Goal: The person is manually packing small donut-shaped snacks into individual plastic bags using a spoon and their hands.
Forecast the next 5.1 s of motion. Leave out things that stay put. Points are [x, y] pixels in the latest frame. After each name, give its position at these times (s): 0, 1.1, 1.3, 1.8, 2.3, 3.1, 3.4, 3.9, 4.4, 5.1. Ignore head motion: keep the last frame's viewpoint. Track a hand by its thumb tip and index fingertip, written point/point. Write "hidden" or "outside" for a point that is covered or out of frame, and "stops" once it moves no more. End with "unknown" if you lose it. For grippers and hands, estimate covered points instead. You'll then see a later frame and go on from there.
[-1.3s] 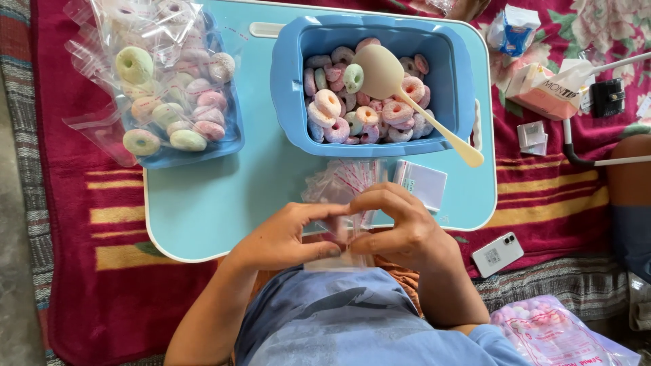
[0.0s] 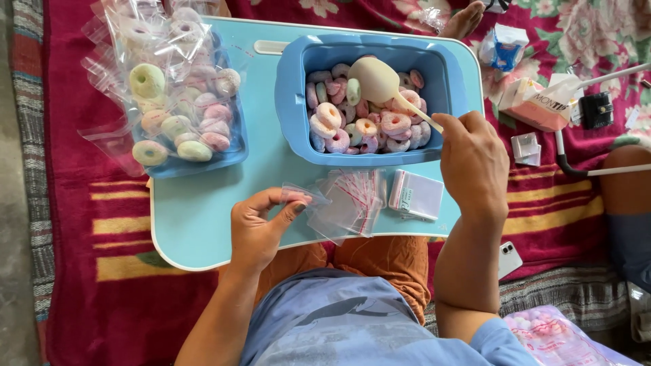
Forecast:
cream plastic spoon: [395, 95] [388, 125] [391, 132] [387, 133] [406, 98] [373, 122] [372, 118] [372, 133] [374, 130] [380, 142]
pale green donut snack: [353, 91] [361, 139] [356, 139] [329, 140] [329, 140] [335, 139] [332, 144] [361, 149] [346, 139] [348, 151]
small clear plastic bag: [308, 200] [307, 199] [308, 197] [320, 193] [315, 187] [311, 190] [312, 188] [314, 191] [326, 197] [331, 197]
left hand: [308, 202]/[305, 198] [299, 201]/[298, 200] [300, 199]/[301, 197] [311, 194]/[308, 192] [304, 197]/[299, 189] [301, 197]/[297, 192] [302, 200]/[298, 192] [303, 201]/[299, 193] [314, 204]/[311, 194] [321, 194]/[320, 176]
right hand: [448, 130]/[435, 120] [446, 136]/[451, 171] [444, 147]/[442, 148] [446, 142]/[440, 143] [463, 125]/[468, 119] [431, 120]/[422, 121] [432, 104]/[423, 117] [429, 118]/[424, 131] [428, 134]/[420, 132] [443, 145]/[441, 150]

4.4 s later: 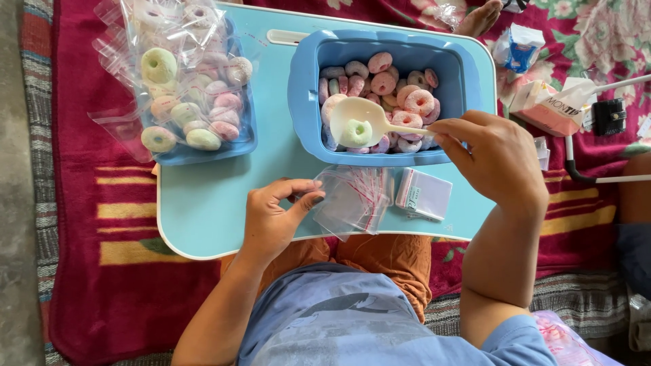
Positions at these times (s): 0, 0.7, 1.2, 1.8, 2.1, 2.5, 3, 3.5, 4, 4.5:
cream plastic spoon: [386, 126] [393, 137] [388, 144] [386, 149] [380, 162] [439, 137] [465, 132] [463, 126] [463, 112] [453, 95]
pale green donut snack: [356, 133] [359, 146] [347, 157] [340, 179] [337, 186] [298, 174] [206, 66] stops
small clear plastic bag: [333, 191] [338, 192] [343, 191] [341, 189] [338, 193] [298, 176] [183, 56] [191, 56] stops
small clear plastic bag: hidden hidden hidden hidden hidden hidden hidden [337, 205] [349, 201] [347, 194]
left hand: [321, 198]/[318, 188] [328, 188]/[328, 170] [337, 197]/[334, 169] [340, 198]/[340, 169] [334, 194]/[333, 159] [304, 180]/[295, 152] [177, 35]/[161, 43] [166, 36]/[85, 9] [347, 225]/[347, 203] [328, 198]/[335, 198]
right hand: [440, 133]/[432, 130] [456, 144]/[455, 149] [460, 145]/[449, 154] [467, 146]/[460, 150] [452, 159]/[443, 163] [499, 153]/[506, 147] [513, 158]/[519, 153] [509, 155]/[513, 151] [508, 150]/[507, 142] [498, 139]/[493, 129]

